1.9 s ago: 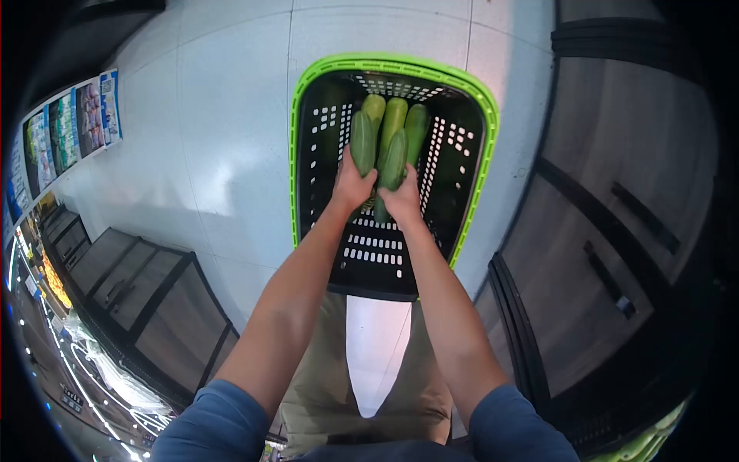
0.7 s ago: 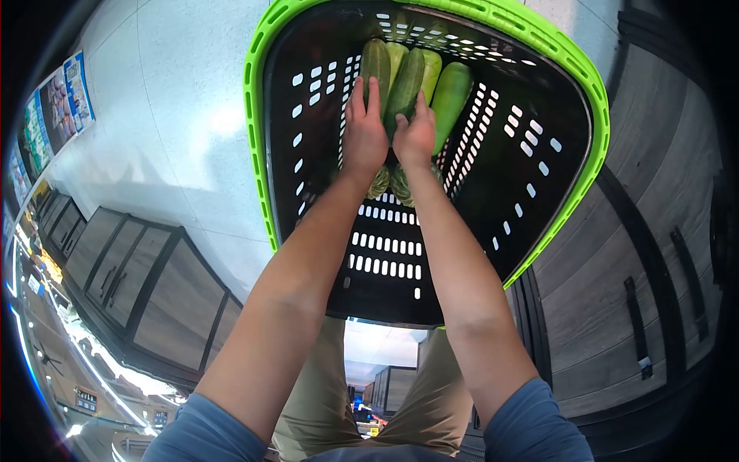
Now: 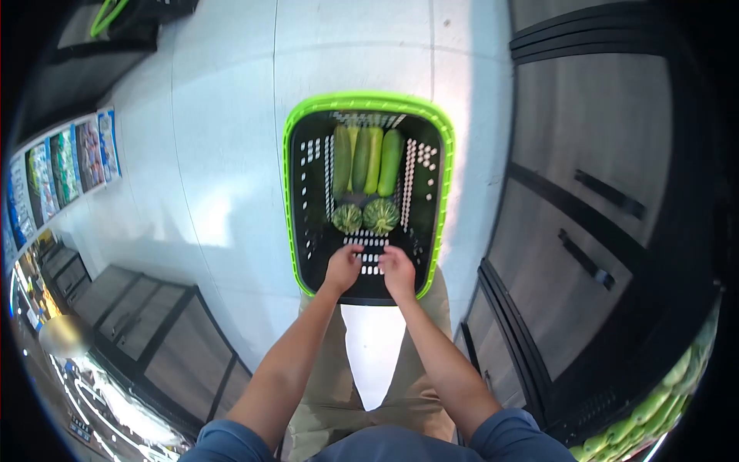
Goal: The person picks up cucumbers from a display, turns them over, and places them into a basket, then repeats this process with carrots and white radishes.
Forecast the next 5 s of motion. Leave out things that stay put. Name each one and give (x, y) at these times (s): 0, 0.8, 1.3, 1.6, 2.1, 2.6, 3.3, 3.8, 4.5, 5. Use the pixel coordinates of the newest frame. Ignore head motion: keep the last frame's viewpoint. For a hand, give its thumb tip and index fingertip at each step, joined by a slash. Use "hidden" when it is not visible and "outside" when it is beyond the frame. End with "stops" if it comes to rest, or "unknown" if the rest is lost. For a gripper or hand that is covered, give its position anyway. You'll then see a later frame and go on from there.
dark green cucumber: hidden (621, 442) (621, 442) (621, 442) (621, 442) (612, 458) outside outside outside outside
left hand: (359, 259)/(359, 249) (407, 390)/(417, 371) (346, 396)/(351, 386) (412, 408)/(417, 391) (524, 453)/(532, 440) outside unknown
right hand: (388, 257)/(385, 249) (491, 450)/(499, 438) outside outside outside outside outside outside outside (622, 455)/(623, 449)

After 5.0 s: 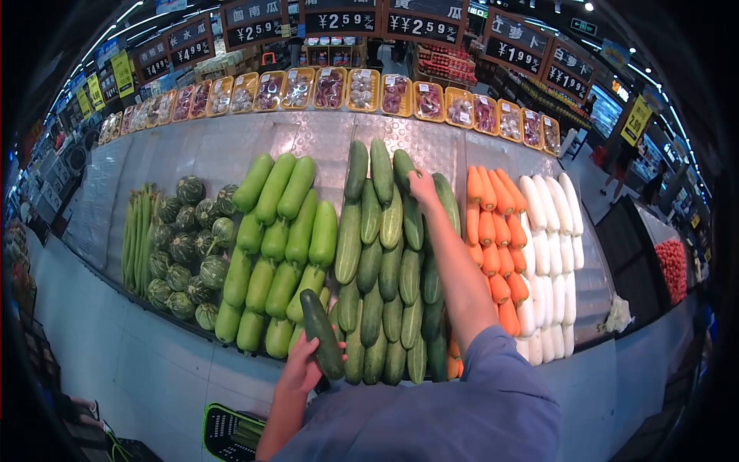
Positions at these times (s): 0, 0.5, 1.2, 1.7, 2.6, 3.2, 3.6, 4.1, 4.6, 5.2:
dark green cucumber: (321, 333) (328, 310) (331, 290) (348, 303) (299, 329) (328, 324) (333, 325) (333, 327) (338, 327) (327, 332)
medium green cucumber: (405, 173) (375, 287) (346, 319) (330, 319) (278, 347) (301, 339) (306, 336) (306, 341) (313, 340) (316, 336)
large pale striped cucumber: (381, 171) (381, 171) (381, 171) (381, 171) (379, 164) (390, 277) (390, 316) (382, 301) (391, 308) (337, 320)
left hand: (315, 338)/(321, 320) (311, 307)/(327, 292) (305, 299)/(334, 286) (292, 295)/(331, 280) (246, 330)/(275, 308) (274, 313)/(309, 294) (278, 312)/(315, 291) (279, 317)/(328, 302) (288, 316)/(332, 303) (294, 310)/(337, 304)
right hand: (408, 172)/(414, 168) (409, 293)/(378, 296) (377, 333)/(369, 313) (353, 350)/(350, 332) (371, 178)/(396, 160) (406, 273)/(367, 272) (414, 315)/(372, 318) (394, 307)/(390, 279) (390, 307)/(396, 284) (335, 336)/(346, 298)

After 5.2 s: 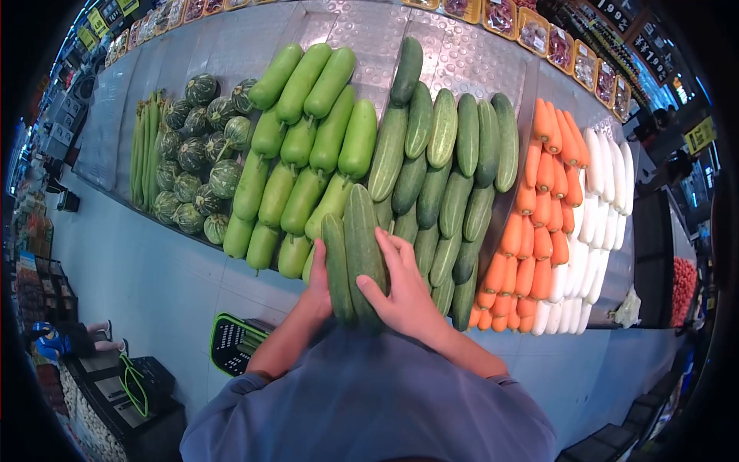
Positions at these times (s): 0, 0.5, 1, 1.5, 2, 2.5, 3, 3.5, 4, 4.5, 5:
dark green cucumber: (350, 266) (337, 269) (334, 290) (332, 310) (329, 328) (344, 398) (320, 453) outside hidden hidden hidden
medium green cucumber: (337, 268) (291, 270) (289, 293) (288, 315) (287, 336) (314, 410) (307, 457) outside outside (238, 432) (249, 363)
large pale striped cucumber: (365, 254) (313, 269) (311, 295) (309, 318) (308, 340) (333, 414) (316, 461) outside outside (228, 418) (246, 351)
slender dark green cucumber: (406, 70) (406, 70) (417, 48) (364, 202) (376, 292) (364, 374) (324, 431) outside outside (218, 408) (236, 358)
left hand: (314, 236)/(367, 229) (268, 253)/(330, 232) unknown
right hand: (362, 280)/(382, 231) (405, 106)/(420, 84) (406, 53)/(432, 53) (378, 188)/(342, 185) (385, 275)/(333, 286) (376, 386)/(344, 357) (333, 455)/(306, 413) outside/(287, 461) outside (206, 409)/(212, 397) (234, 342)/(239, 341)

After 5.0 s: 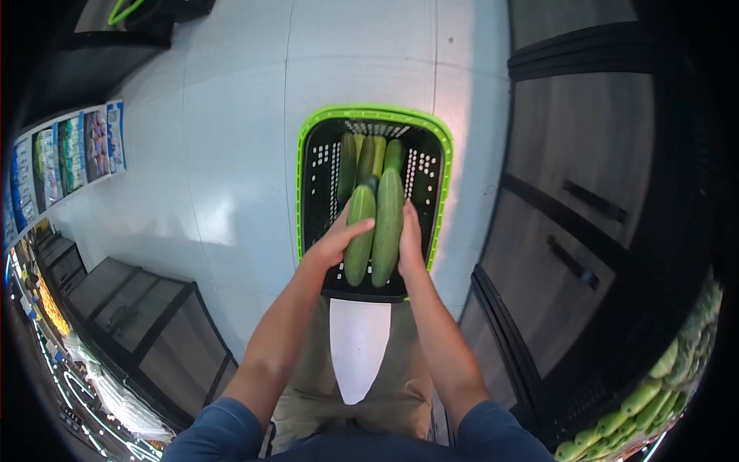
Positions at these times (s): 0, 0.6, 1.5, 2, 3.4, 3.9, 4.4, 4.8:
medium green cucumber: (359, 234) (372, 174) stops
large pale striped cucumber: (387, 226) (392, 171) stops
slender dark green cucumber: (401, 274) (404, 158) (404, 165) (404, 165) hidden hidden hidden hidden
left hand: (373, 220)/(366, 196) (384, 163)/(379, 152) (367, 176)/(357, 163) (369, 290)/(366, 275) (316, 380)/(323, 366) (348, 374)/(361, 364) (418, 428)/(425, 417) (306, 380)/(307, 373)
right hand: (408, 207)/(403, 199) (405, 160)/(408, 156) (389, 193)/(400, 180) (378, 275)/(378, 273) (392, 420)/(389, 414) (431, 432)/(437, 421) (428, 440)/(427, 435) (417, 439)/(420, 430)

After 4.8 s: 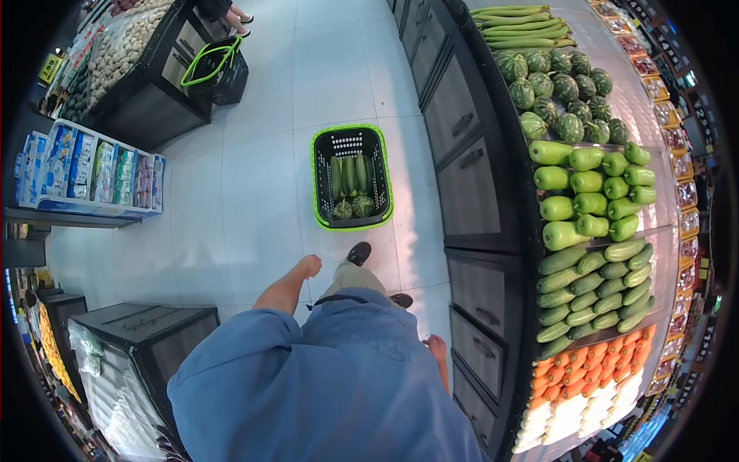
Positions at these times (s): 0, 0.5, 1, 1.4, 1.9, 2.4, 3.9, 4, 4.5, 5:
tapered orange carrot: (641, 362) (641, 362) (641, 362) (641, 362) (641, 362) (641, 362) (572, 382) (571, 382) (571, 367) (569, 342)
left hand: (320, 264)/(321, 267) (348, 234)/(348, 233) (381, 250)/(382, 250) (463, 296)/(464, 290) (456, 279)/(455, 276) (486, 283)/(485, 279) (628, 394)/(630, 384) (628, 391)/(623, 389) (628, 380)/(626, 371) (610, 369)/(607, 366)
right hand: (431, 337)/(432, 333) (420, 293)/(424, 288) (425, 367)/(423, 364) (425, 389)/(421, 386) (500, 387)/(498, 377) (630, 371)/(640, 369) (615, 425)/(615, 409) (609, 425)/(610, 411) (602, 417)/(604, 403) (608, 398)/(614, 387)

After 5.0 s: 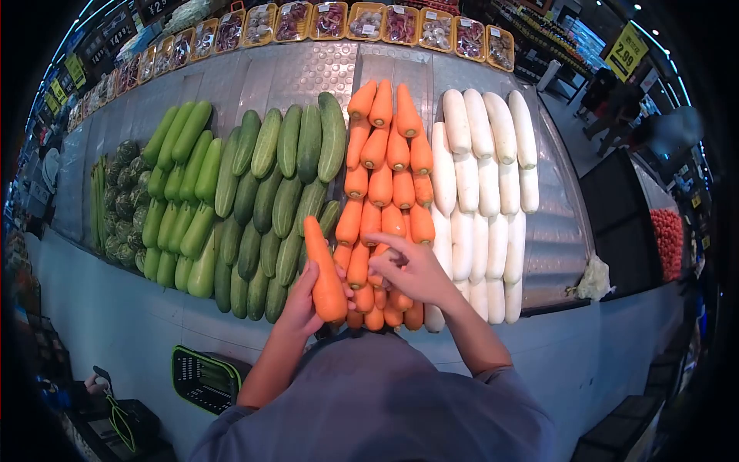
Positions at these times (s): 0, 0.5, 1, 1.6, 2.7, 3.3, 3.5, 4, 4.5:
tapered orange carrot: (324, 271) (321, 287) (326, 284) (345, 294) (343, 322) (315, 297) (310, 297) (323, 286) (336, 287)
thick orange carrot: (406, 111) (403, 106) (393, 157) (368, 293) (328, 293) (281, 297) (276, 298) (291, 281) (311, 282)
orange carrot: (382, 104) (382, 104) (382, 104) (382, 104) (382, 104) (382, 99) (384, 103) (383, 208) (366, 264)
left hand: (310, 262)/(329, 247) (298, 282)/(318, 270) (310, 286)/(299, 250) (299, 258)/(352, 261) (309, 286)/(352, 290) (278, 306)/(316, 289) (274, 307)/(311, 288) (296, 288)/(322, 262) (315, 288)/(338, 265)
right hand: (376, 260)/(373, 231) (398, 125)/(415, 106) (430, 159)/(397, 160) (403, 253)/(373, 276) (344, 249)/(343, 272) (375, 108)/(393, 100) (384, 104)/(397, 101) (401, 209)/(374, 205) (380, 278)/(368, 252)

